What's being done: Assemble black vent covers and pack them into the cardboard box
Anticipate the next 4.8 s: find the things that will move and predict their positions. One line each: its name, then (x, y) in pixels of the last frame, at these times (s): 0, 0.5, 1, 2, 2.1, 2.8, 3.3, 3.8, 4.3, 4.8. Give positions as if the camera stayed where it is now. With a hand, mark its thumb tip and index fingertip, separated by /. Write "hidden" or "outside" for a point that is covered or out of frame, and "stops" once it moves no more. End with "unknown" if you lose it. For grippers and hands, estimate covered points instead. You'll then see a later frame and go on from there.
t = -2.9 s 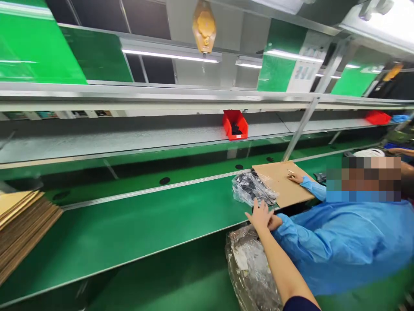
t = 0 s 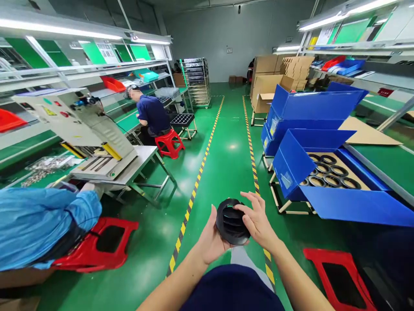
black round vent cover: (234, 221) (234, 122) (233, 94) (246, 78) (247, 76) (266, 75) (282, 75) (298, 78) (306, 84) (326, 98)
left hand: (214, 209)/(237, 213) (222, 130)/(233, 131) (228, 101)/(235, 102) (241, 81)/(246, 83) (243, 80)/(247, 81) (265, 75)/(267, 77) (282, 76)/(283, 78) (300, 76)/(301, 77) (309, 82)/(309, 84) (311, 86)/(311, 88)
right hand: (242, 217)/(234, 211) (236, 129)/(232, 134) (236, 99)/(234, 104) (250, 80)/(246, 83) (251, 78)/(248, 82) (270, 77)/(267, 78) (284, 76)/(284, 77) (301, 76)/(302, 77) (301, 83)/(310, 82) (323, 95)/(332, 95)

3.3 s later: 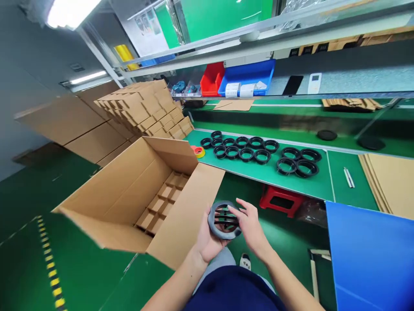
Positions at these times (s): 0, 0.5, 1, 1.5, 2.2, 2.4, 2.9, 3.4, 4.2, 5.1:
black round vent cover: (225, 220) (241, 160) (251, 153) (307, 151) (305, 152) (304, 153) (295, 139) (293, 133) (293, 140) (312, 145)
left hand: (212, 205)/(226, 208) (231, 144)/(240, 147) (251, 138)/(256, 142) (261, 142)/(263, 144) (282, 139)/(282, 140) (274, 142)/(275, 143) (287, 126)/(292, 131) (290, 116)/(298, 120) (296, 123)/(303, 130) (266, 143)/(266, 148)
right hand: (240, 220)/(229, 208) (252, 150)/(250, 147) (245, 152)/(254, 137) (302, 145)/(316, 137) (303, 148)/(314, 139) (302, 149)/(313, 140) (296, 135)/(303, 124) (311, 115)/(299, 121) (296, 139)/(299, 124) (314, 127)/(318, 129)

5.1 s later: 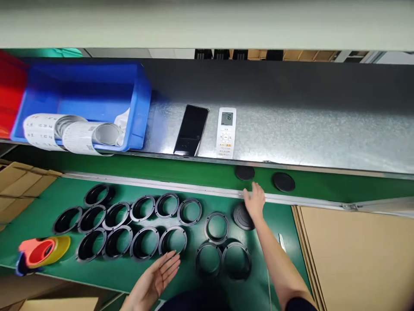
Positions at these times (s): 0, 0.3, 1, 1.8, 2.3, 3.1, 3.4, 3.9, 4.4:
black round vent cover: (245, 172) (231, 171) (158, 270) outside (125, 305) (157, 310) outside (163, 289) (213, 235)
left hand: (168, 256)/(174, 252) (170, 248)/(176, 243) (144, 249)/(166, 228) (108, 287)/(136, 258) (103, 281)/(133, 256) (141, 274)/(166, 254) (144, 268)/(169, 266) (157, 261)/(172, 267) (168, 264)/(180, 258)
right hand: (246, 189)/(252, 185) (236, 167)/(238, 172) (167, 267)/(193, 238) (154, 285)/(171, 251) (157, 294)/(175, 247) (174, 288)/(166, 277) (187, 289)/(170, 276) outside/(168, 283) (204, 250)/(213, 222)

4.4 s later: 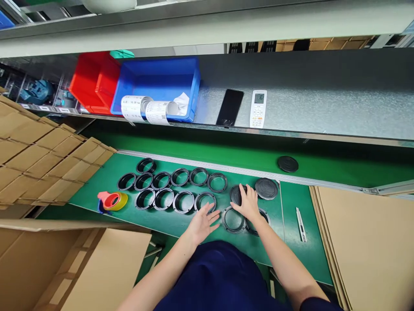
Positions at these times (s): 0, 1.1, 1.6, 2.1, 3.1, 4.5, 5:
black round vent cover: (239, 195) (242, 187) (242, 187) (242, 187) (242, 187) hidden hidden
black round vent cover: (287, 163) (282, 145) (218, 164) (191, 218) (203, 237) hidden hidden
right hand: (232, 205)/(239, 186) (286, 152)/(286, 157) (227, 187)/(228, 186) (219, 200)/(210, 201) (208, 253)/(211, 213) unknown

